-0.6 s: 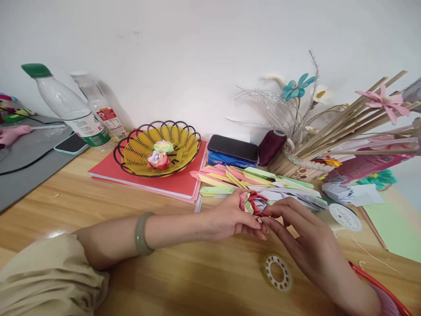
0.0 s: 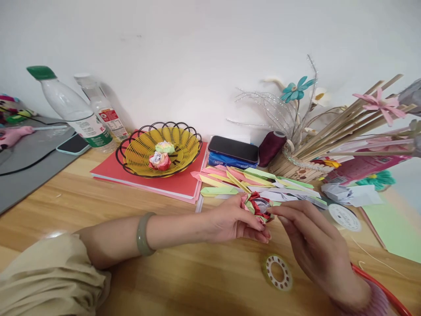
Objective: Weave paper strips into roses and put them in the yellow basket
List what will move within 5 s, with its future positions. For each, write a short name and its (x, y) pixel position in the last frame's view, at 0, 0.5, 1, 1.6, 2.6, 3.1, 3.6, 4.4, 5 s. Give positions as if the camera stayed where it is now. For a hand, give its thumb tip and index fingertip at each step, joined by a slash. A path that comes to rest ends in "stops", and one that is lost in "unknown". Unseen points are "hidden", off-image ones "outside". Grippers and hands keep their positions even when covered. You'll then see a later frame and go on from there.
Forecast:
left hand: (265, 230)/(270, 216) (264, 233)/(267, 209) (262, 230)/(271, 196) (281, 240)/(265, 199) (270, 237)/(261, 197) (268, 235)/(259, 195) (267, 231)/(256, 193) (263, 230)/(257, 196) (263, 233)/(258, 199)
right hand: (281, 219)/(268, 212) (273, 222)/(267, 219) (283, 219)/(276, 209) (276, 220)/(276, 208) (272, 222)/(270, 221) (269, 219)/(268, 225) (267, 217)/(265, 224) (268, 217)/(263, 214) (265, 220)/(260, 221)

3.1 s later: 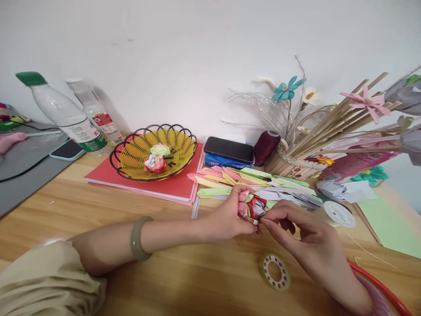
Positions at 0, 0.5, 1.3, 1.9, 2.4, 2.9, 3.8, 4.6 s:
left hand: (263, 235)/(254, 195) (263, 230)/(252, 193) (258, 230)/(253, 196) (259, 233)/(253, 199) (259, 227)/(251, 196) (264, 236)/(255, 202) (262, 229)/(252, 190) (259, 226)/(250, 190)
right hand: (264, 219)/(263, 224) (262, 216)/(261, 224) (263, 217)/(258, 214) (260, 220)/(255, 220) (263, 216)/(255, 212) (264, 232)/(257, 227) (261, 216)/(259, 221) (257, 219)/(253, 217)

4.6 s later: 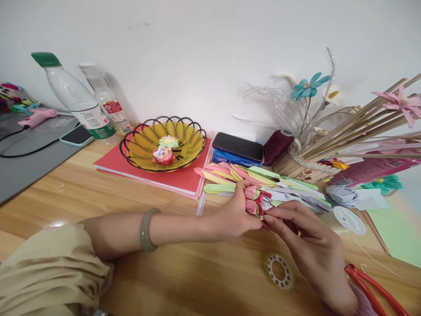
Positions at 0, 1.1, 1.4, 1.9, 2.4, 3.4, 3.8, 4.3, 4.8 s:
red, green and white paper rose: (259, 202) (262, 203) (265, 205) (267, 204) (268, 204) (266, 200) (265, 202) (267, 201) (270, 206)
left hand: (268, 226)/(260, 189) (270, 230)/(265, 201) (265, 228)/(270, 200) (276, 232)/(272, 188) (281, 226)/(279, 181) (278, 220)/(264, 184) (278, 222)/(266, 186) (283, 223)/(271, 189) (289, 231)/(279, 200)
right hand: (266, 218)/(262, 215) (290, 213)/(282, 208) (284, 215)/(280, 208) (281, 219)/(278, 212) (281, 224)/(277, 217) (281, 207)/(274, 213) (284, 210)/(276, 215) (287, 214)/(277, 208) (289, 218)/(283, 217)

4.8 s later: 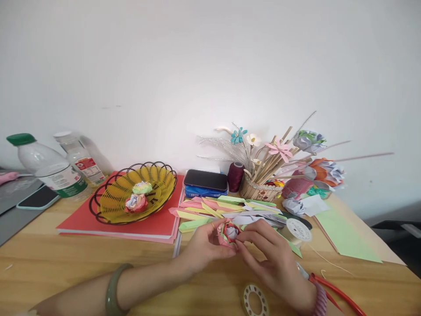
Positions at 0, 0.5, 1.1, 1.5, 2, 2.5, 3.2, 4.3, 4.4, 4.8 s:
left hand: (240, 254)/(237, 225) (238, 252)/(233, 222) (237, 249)/(232, 223) (236, 249)/(229, 219) (236, 248)/(231, 221) (237, 249)/(231, 219) (234, 248)/(230, 218) (236, 248)/(230, 218) (236, 248)/(230, 219) (236, 248)/(228, 216)
right hand: (241, 242)/(237, 242) (243, 236)/(238, 245) (236, 235)/(237, 248) (235, 238)/(233, 244) (233, 240)/(232, 243) (236, 235)/(235, 245) (234, 234)/(232, 243) (240, 241)/(234, 238) (240, 245)/(232, 239) (235, 237)/(236, 248)

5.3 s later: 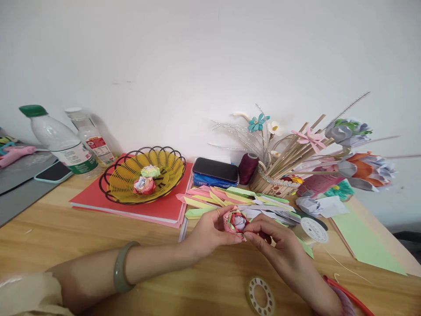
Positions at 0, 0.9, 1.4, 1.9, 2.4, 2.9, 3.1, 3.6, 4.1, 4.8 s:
left hand: (247, 241)/(240, 208) (247, 248)/(240, 207) (248, 246)/(240, 212) (235, 249)/(244, 206) (245, 246)/(241, 209) (231, 239)/(245, 221) (232, 240)/(245, 226) (231, 240)/(244, 226) (240, 253)/(237, 217) (235, 243)/(235, 210)
right hand: (246, 232)/(244, 239) (265, 238)/(259, 236) (258, 245)/(247, 238) (257, 241)/(249, 224) (260, 237)/(257, 221) (257, 242)/(247, 228) (254, 241)/(247, 230) (255, 245)/(249, 232) (249, 244)/(240, 237) (243, 234)/(238, 234)

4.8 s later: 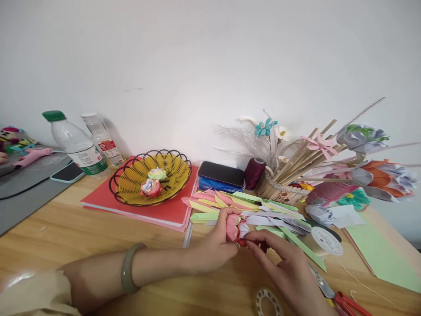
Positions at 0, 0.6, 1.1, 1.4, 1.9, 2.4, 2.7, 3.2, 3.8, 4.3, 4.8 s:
left hand: (241, 250)/(241, 216) (243, 255)/(242, 221) (250, 253)/(242, 221) (244, 257)/(242, 222) (246, 263)/(244, 225) (244, 261)/(244, 225) (245, 263)/(244, 227) (243, 264)/(246, 224) (237, 257)/(250, 222) (238, 256)/(246, 224) (240, 258)/(246, 223)
right hand: (250, 242)/(244, 242) (253, 244)/(246, 247) (245, 242)/(244, 254) (248, 244)/(244, 252) (250, 250)/(245, 255) (253, 253)/(245, 251) (253, 252)/(244, 249) (257, 257)/(247, 247) (258, 250)/(252, 244) (253, 246)/(248, 241) (254, 244)/(253, 246)

